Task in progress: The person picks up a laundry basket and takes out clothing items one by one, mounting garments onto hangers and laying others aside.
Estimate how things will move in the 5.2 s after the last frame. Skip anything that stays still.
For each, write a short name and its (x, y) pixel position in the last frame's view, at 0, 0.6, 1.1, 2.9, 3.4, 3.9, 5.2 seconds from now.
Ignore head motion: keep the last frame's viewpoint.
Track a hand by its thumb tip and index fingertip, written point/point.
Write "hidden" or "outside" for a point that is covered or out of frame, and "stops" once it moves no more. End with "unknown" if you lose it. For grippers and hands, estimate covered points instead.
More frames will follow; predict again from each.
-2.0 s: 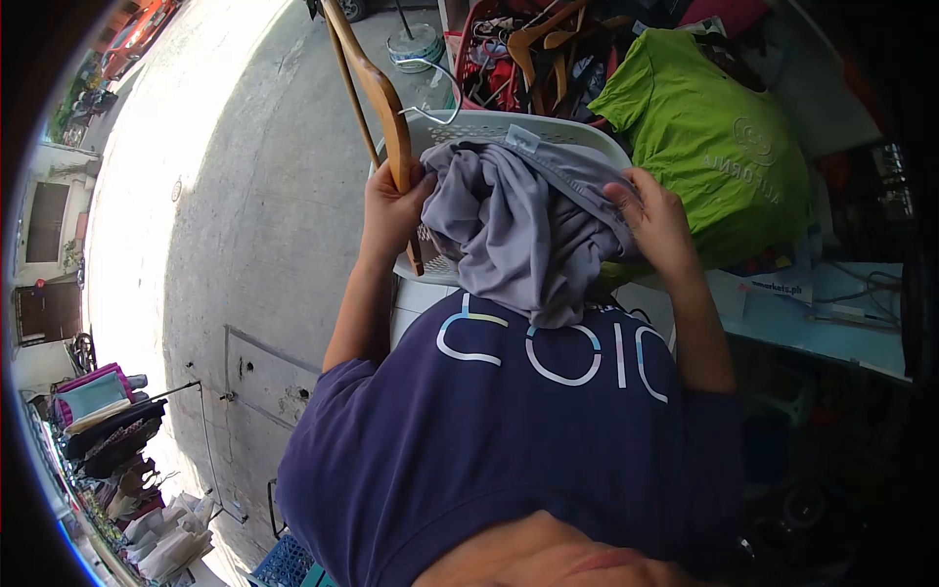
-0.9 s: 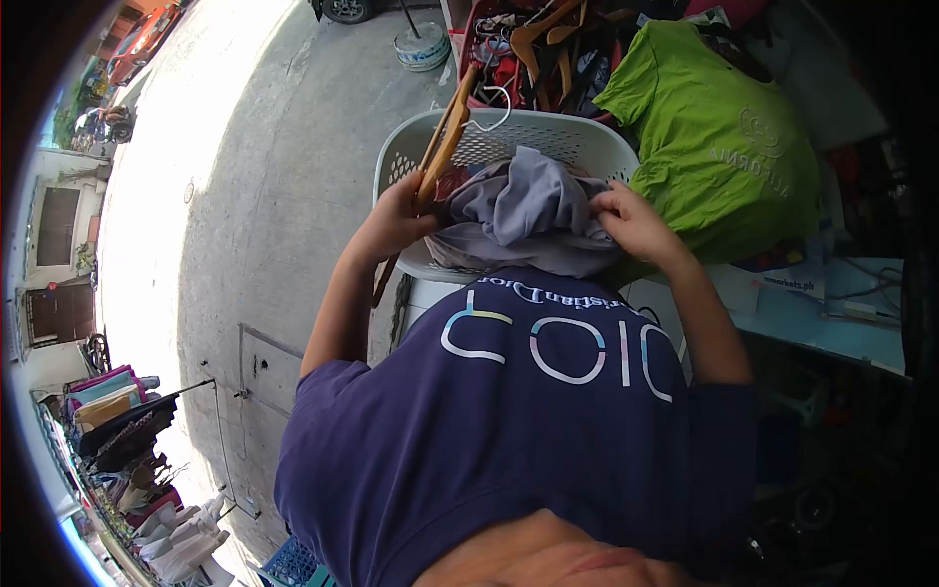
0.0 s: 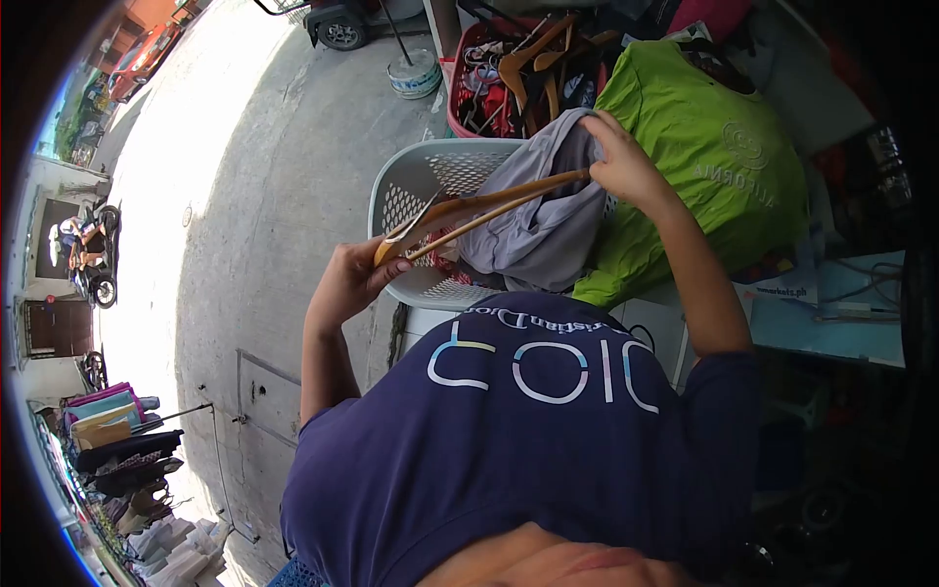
lavender-gray T-shirt: (543, 213) (463, 407) (668, 320) hidden hidden (713, 163) (693, 140)
wooden hanger: (462, 213) (417, 100) outside hidden hidden hidden (679, 41)
pale green V-neck shirt: hidden hidden hidden (490, 209) (490, 209) (490, 209) (524, 190)
left hand: (407, 265)/(402, 254) (416, 180)/(372, 175) (495, 245)/(502, 229) unknown
right hand: (599, 162)/(580, 120) (491, 114)/(497, 89) (683, 33)/(679, 25) unknown

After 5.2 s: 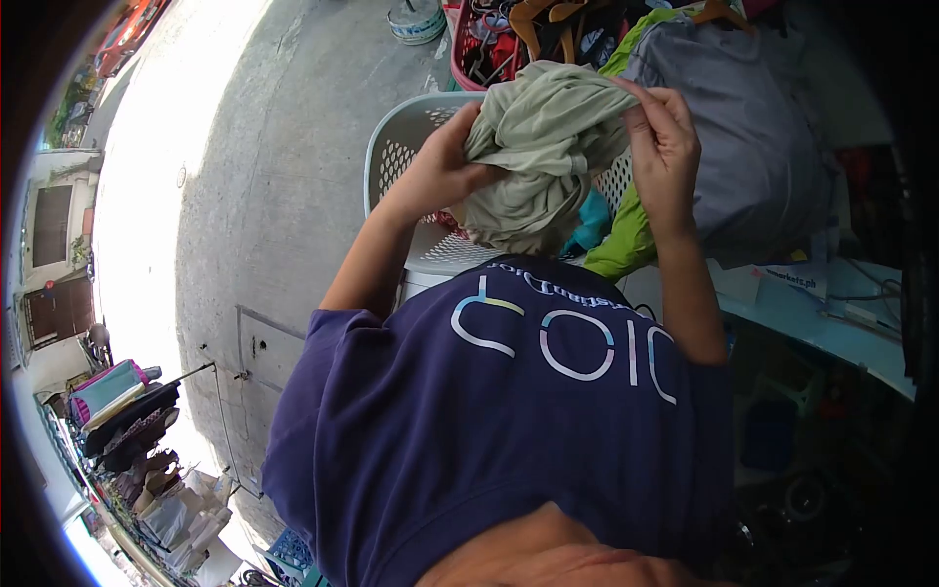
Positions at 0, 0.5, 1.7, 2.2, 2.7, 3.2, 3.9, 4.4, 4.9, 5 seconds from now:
pale green V-neck shirt: (540, 154) (551, 90) (568, 129) (495, 129) (556, 95) (669, 183) (604, 168) (569, 170) (537, 224) (562, 225)
left hand: (505, 152)/(502, 102) (405, 121)/(420, 86) (436, 79)/(469, 93) (404, 32)/outside (346, 28)/outside (508, 171)/(478, 108) (535, 190)/(528, 162) (402, 139)/(418, 126) (272, 153)/(322, 130) (335, 106)/(383, 102)
right hand: (623, 107)/(622, 85) (789, 124)/(760, 102) (735, 139)/(758, 134) (527, 232)/(534, 157) (782, 117)/(750, 81) (876, 227)/(866, 178) (717, 125)/(722, 104) (773, 149)/(759, 144) (799, 331)/(799, 304) (806, 260)/(802, 249)

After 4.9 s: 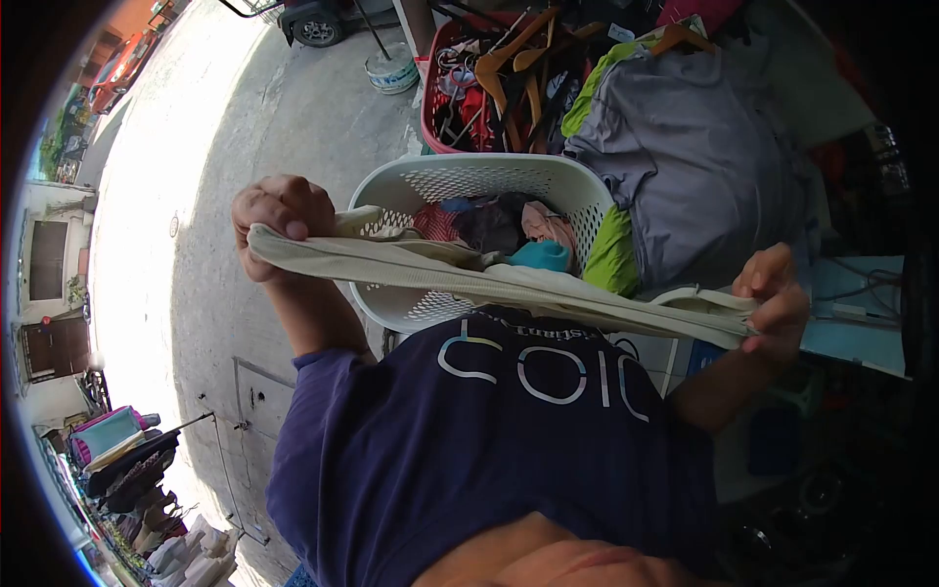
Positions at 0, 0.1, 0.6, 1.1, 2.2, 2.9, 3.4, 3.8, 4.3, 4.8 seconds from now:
pale green V-neck shirt: (499, 283) (529, 269) (561, 227) (561, 226) (536, 265) (708, 230) (663, 211) (661, 244) (633, 230) (579, 205)
black plastic hanger: hidden hidden (475, 9) outside (469, 128) (681, 80) (846, 100) (850, 96) (841, 95) hidden
left hand: (256, 253)/(294, 231) (302, 210)/(343, 199) outside outside (285, 212)/(282, 190) (507, 277)/(519, 236) outside outside outside outside
right hand: (752, 359)/(753, 330) (757, 288)/(755, 275) (652, 195)/(644, 198) (648, 204)/(637, 198) (609, 179)/(602, 139) unknown

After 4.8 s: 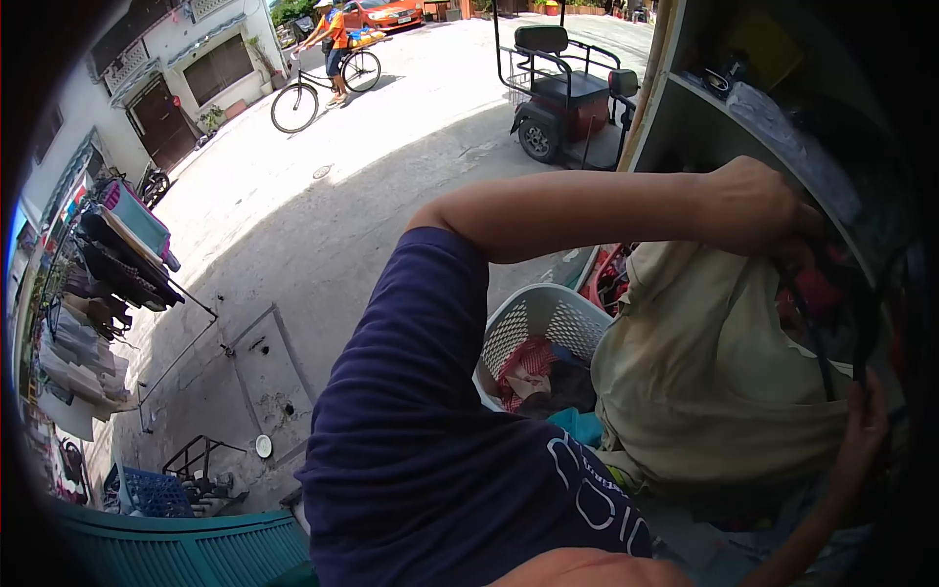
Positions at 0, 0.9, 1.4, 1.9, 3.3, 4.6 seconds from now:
pale green V-neck shirt: (704, 374) hidden hidden (810, 429) (695, 380) (695, 383)
black plastic hanger: (844, 293) hidden hidden hidden (766, 341) (765, 344)

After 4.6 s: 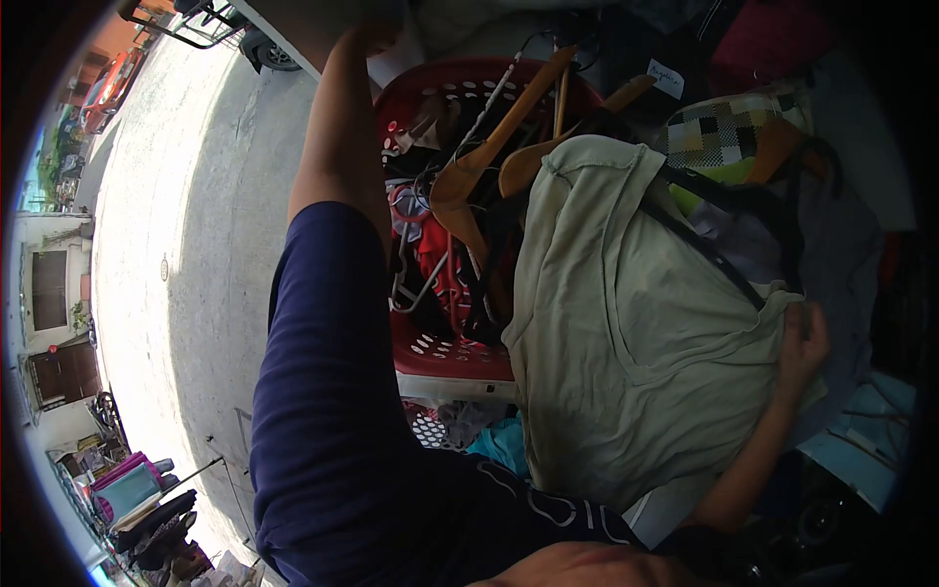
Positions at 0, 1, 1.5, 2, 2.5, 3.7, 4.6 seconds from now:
pale green V-neck shirt: (638, 338) (633, 335) (631, 337) (637, 336) (635, 393) outside outside
black plastic hanger: (756, 210) (756, 220) (757, 219) (758, 210) (756, 300) hidden hidden
left hand: (391, 16)/(385, 7) (397, 17)/(388, 6) (398, 15)/(388, 4) outside (495, 565)/(494, 557) unknown
right hand: (792, 304)/(792, 304) (795, 313)/(803, 305) (792, 316)/(803, 304) (787, 303)/(790, 304) (800, 328)/(803, 311) unknown

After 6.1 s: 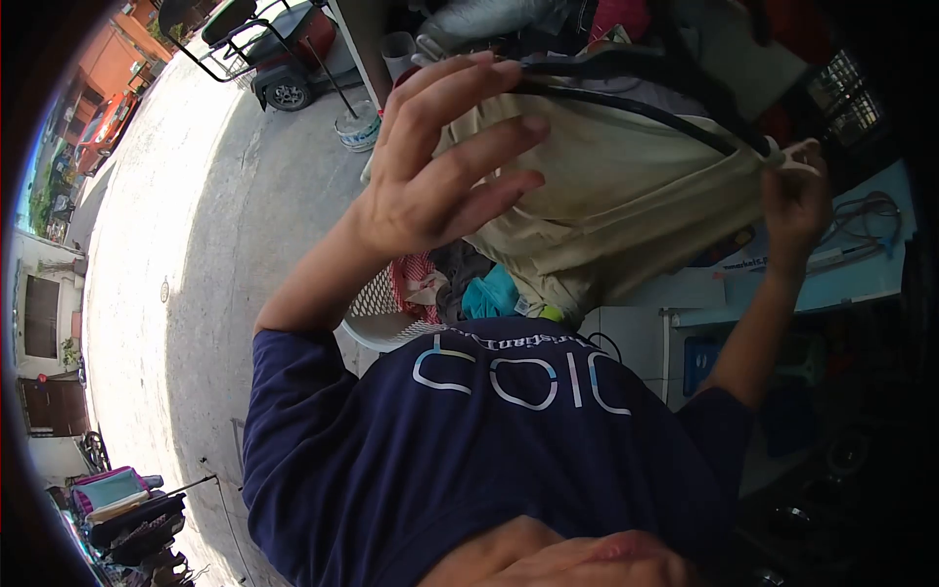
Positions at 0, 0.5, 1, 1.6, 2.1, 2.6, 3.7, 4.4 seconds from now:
pale green V-neck shirt: (616, 198) (773, 340) (689, 171) (614, 158) stops
black plastic hanger: (646, 70) hidden hidden (597, 67) stops
dark gray garment: (459, 274) (459, 274) (462, 267) (469, 254) (414, 218) (417, 209) (444, 258) (477, 231)
left hand: (528, 170)/(531, 116) (445, 180)/(437, 149) (441, 267)/(432, 267) (449, 232)/(460, 232) (295, 227)/(302, 188) (243, 212)/(262, 177) (355, 254)/(362, 256) (336, 202)/(343, 187)

